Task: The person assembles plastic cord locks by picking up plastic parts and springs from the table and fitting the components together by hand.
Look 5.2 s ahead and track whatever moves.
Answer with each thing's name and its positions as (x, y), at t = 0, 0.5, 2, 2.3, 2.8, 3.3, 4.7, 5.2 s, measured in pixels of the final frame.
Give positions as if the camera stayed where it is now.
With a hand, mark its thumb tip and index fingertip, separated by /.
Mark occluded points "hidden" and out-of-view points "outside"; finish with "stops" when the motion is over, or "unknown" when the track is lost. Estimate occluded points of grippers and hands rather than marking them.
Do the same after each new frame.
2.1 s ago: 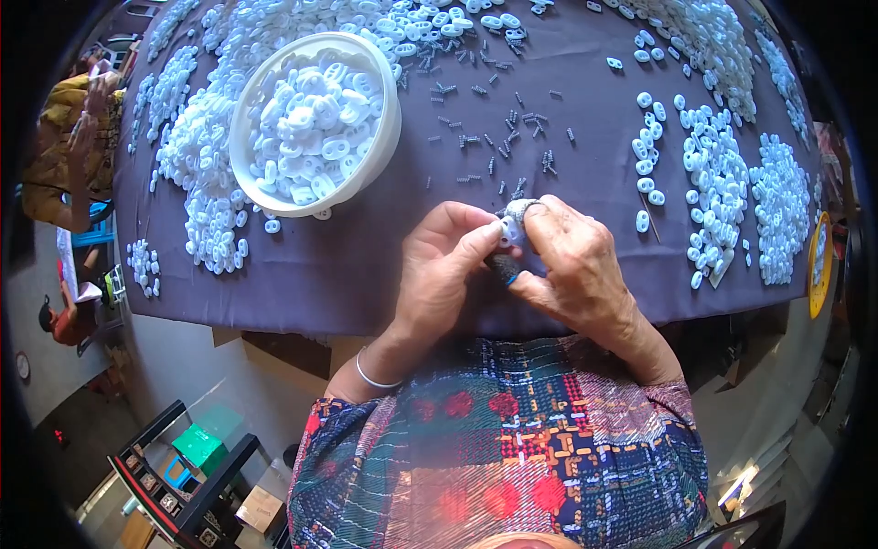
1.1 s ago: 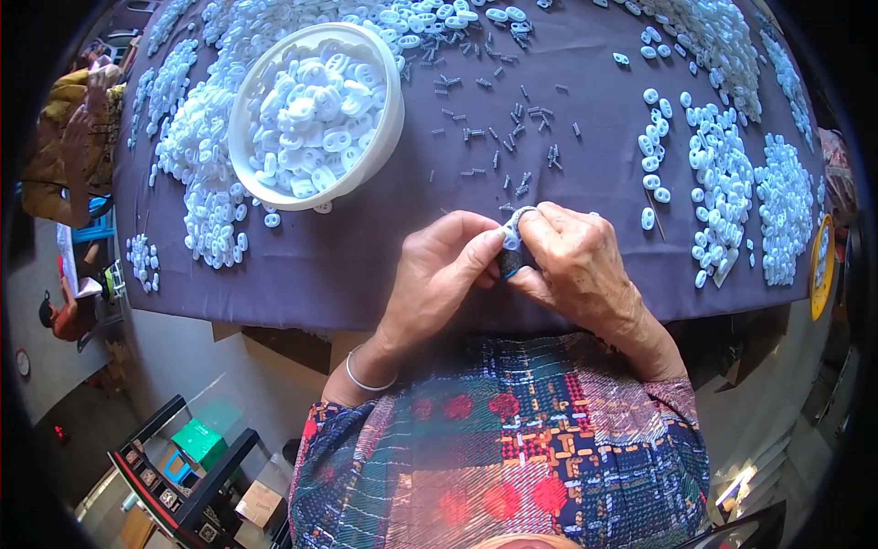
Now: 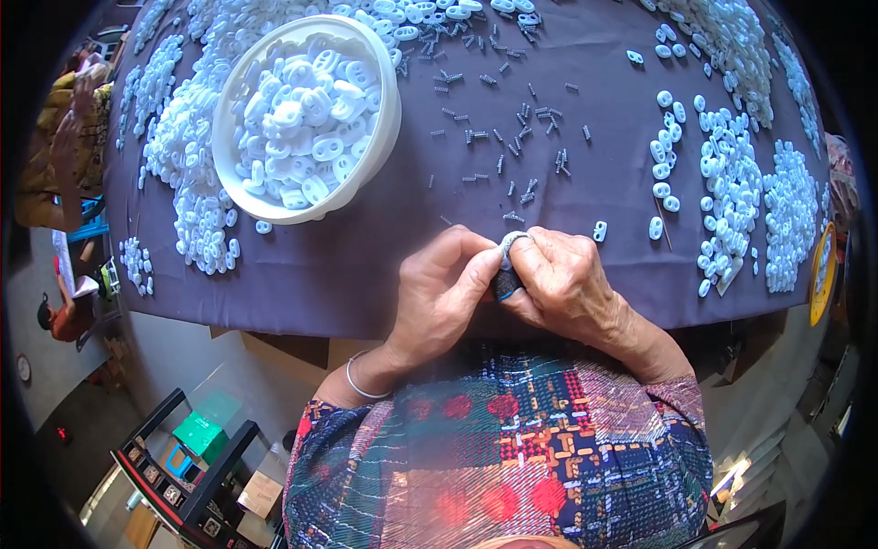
white cord lock plunger: (599, 231) (599, 231) (599, 231) (598, 236) (577, 282) (567, 262) hidden hidden
left hand: (496, 257)/(501, 259) (497, 255)/(500, 261) (517, 256)/(523, 239) (514, 258)/(522, 239) (538, 260)/(542, 245) (534, 243)/(535, 237) (608, 221)/(616, 199) (650, 177)/(654, 153)
right hand: (504, 277)/(520, 259) (503, 279)/(515, 254) (583, 251)/(595, 222) (579, 255)/(592, 227) (566, 274)/(561, 256) (553, 252)/(550, 238) (688, 250)/(685, 228) (670, 246)/(671, 229)

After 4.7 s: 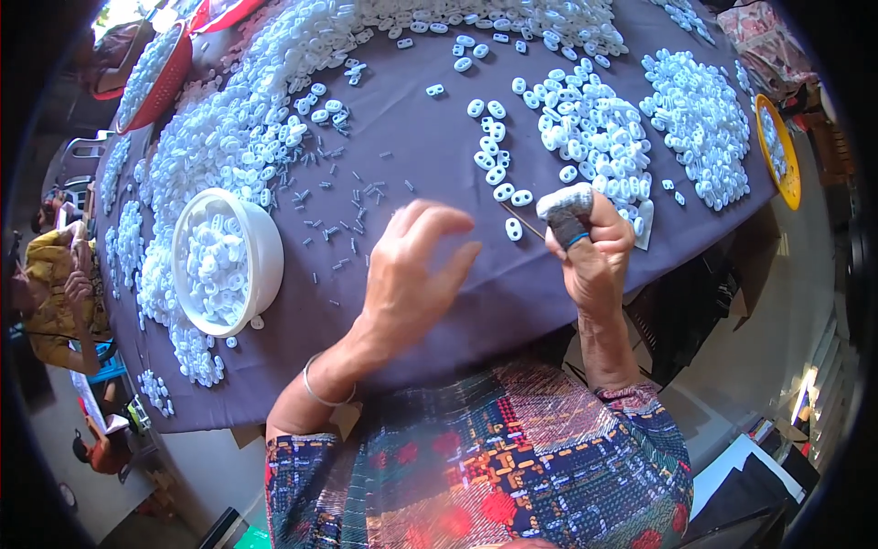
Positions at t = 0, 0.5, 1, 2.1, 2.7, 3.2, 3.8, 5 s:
small metal spring: hidden hidden hidden hidden hidden hidden (365, 281) (402, 311)
left hand: (465, 247)/(461, 225) (506, 183)/(497, 160) (434, 277)/(430, 249) (368, 292)/(361, 284) (356, 284)/(350, 283) (349, 284)/(343, 284) (359, 294)/(349, 288) (392, 315)/(377, 303)
right hand: (552, 230)/(544, 211) (545, 235)/(541, 218) (542, 242)/(542, 217) (546, 247)/(545, 220) (545, 247)/(541, 223) (544, 246)/(540, 225) (548, 243)/(548, 220) (435, 315)/(424, 303)

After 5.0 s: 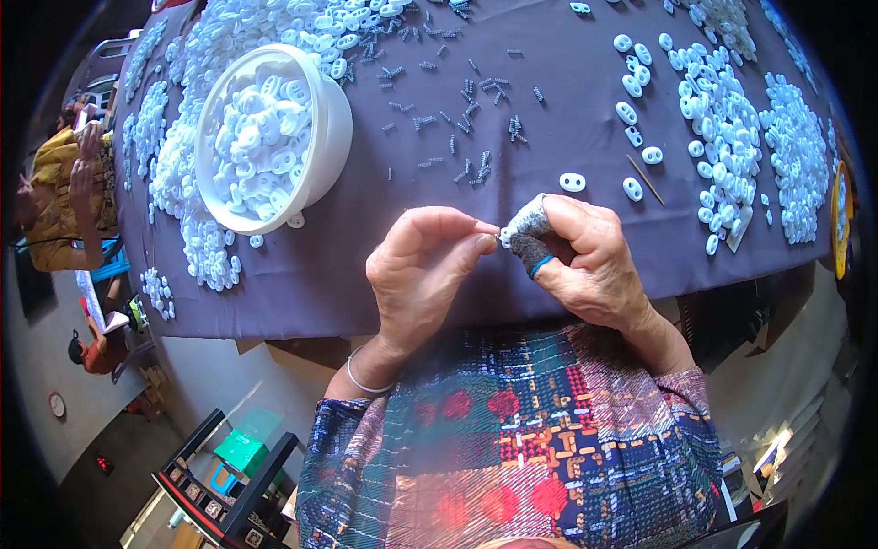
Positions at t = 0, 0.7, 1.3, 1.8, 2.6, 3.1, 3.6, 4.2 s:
white cord lock plunger: (505, 239) (499, 237) (498, 231) (489, 227) (492, 222) (500, 228) (491, 225) (494, 218)
small metal spring: (495, 236) (491, 233) (490, 230) (481, 226) (482, 221) hidden hidden hidden
right hand: (532, 252)/(524, 234) (527, 253)/(519, 233) (528, 248)/(519, 229) (522, 245)/(512, 226) (527, 241)/(511, 226) (521, 237)/(514, 237) (526, 247)/(515, 229) (524, 239)/(501, 229)

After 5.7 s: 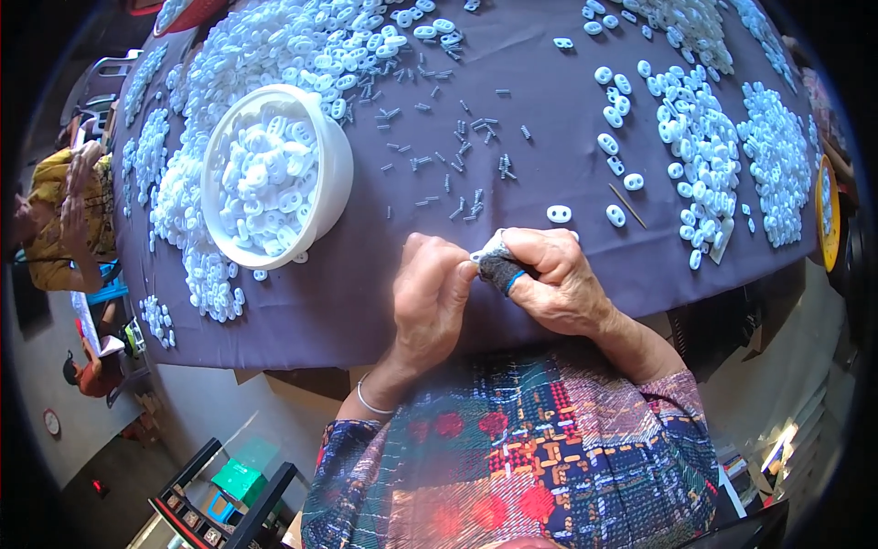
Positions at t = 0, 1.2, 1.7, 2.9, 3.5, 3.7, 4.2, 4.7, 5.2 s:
white cord lock plunger: (479, 257) (592, 206) (587, 211) (545, 250) (504, 268) (503, 268) (500, 270) (493, 271) (492, 273)
white oval cord lock shell: (558, 214) (550, 212) hidden (471, 279) (477, 280) stops
small metal spring: hidden (586, 196) (580, 203) (533, 249) (494, 275) (493, 275) (493, 278) hidden hidden
left hand: (476, 263)/(467, 267) (532, 222)/(533, 204) (436, 267)/(437, 259) (464, 287)/(457, 274) (466, 277)/(471, 267) stops
right hand: (500, 275)/(495, 265) (613, 218)/(595, 204) (615, 228)/(591, 201) (560, 257)/(551, 248) (524, 281)/(522, 276) (523, 281)/(523, 274) (525, 287)/(523, 277) (515, 287)/(511, 279) (520, 284)/(509, 280)

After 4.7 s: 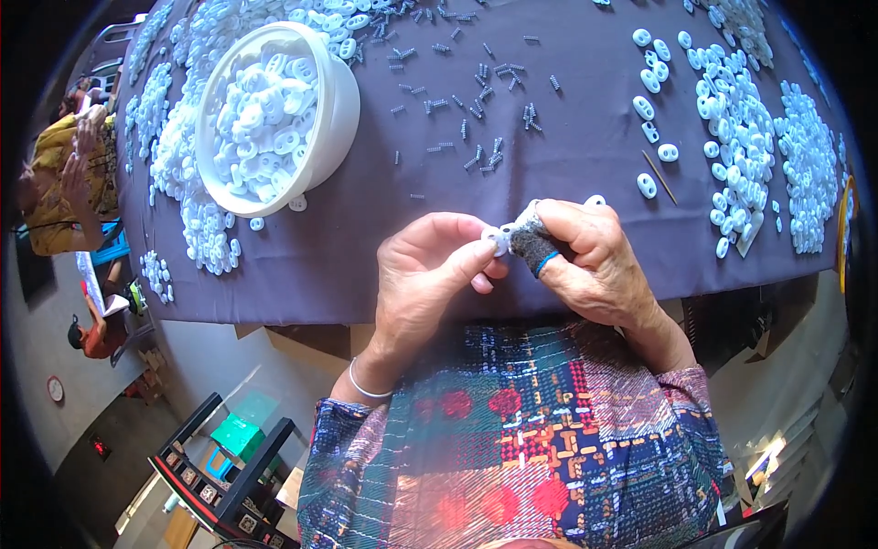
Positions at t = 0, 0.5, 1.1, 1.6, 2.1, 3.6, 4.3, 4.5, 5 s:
right hand: (532, 252)/(528, 243) (537, 250)/(525, 244) (533, 250)/(528, 242) (533, 254)/(523, 245) (527, 254)/(523, 247) (509, 258)/(509, 213) (509, 259)/(521, 221) (506, 260)/(520, 229) (502, 263)/(523, 244)

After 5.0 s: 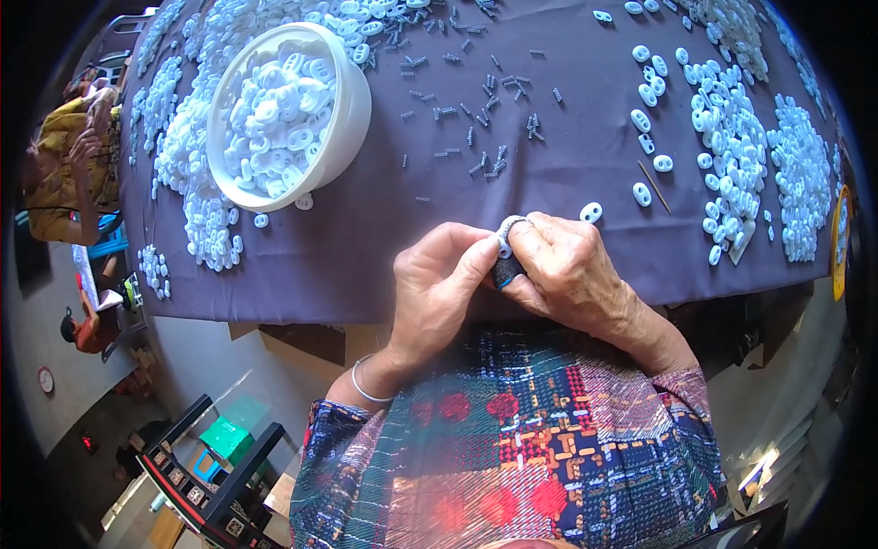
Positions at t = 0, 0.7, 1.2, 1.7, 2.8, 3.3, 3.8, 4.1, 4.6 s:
white oval cord lock shell: (503, 246) (502, 244) (492, 232) (281, 173) hidden hidden hidden hidden hidden
white cord lock plunger: (646, 143) (646, 143) (646, 143) (646, 143) (528, 217) (514, 218) (499, 222) (501, 225) (584, 214)
left hand: (494, 245)/(499, 241) (489, 246)/(497, 246) (476, 243)/(485, 244) (277, 180)/(275, 172) (516, 232)/(516, 211) (501, 225)/(505, 212) (492, 231)/(494, 203) (488, 237)/(492, 221) (519, 244)/(530, 225)
right hand: (503, 267)/(524, 249) (509, 270)/(514, 224) (503, 278)/(501, 228) (643, 214)/(653, 179) (547, 226)/(544, 206) (530, 233)/(525, 209) (524, 232)/(518, 223) (521, 249)/(514, 230) (600, 239)/(597, 220)

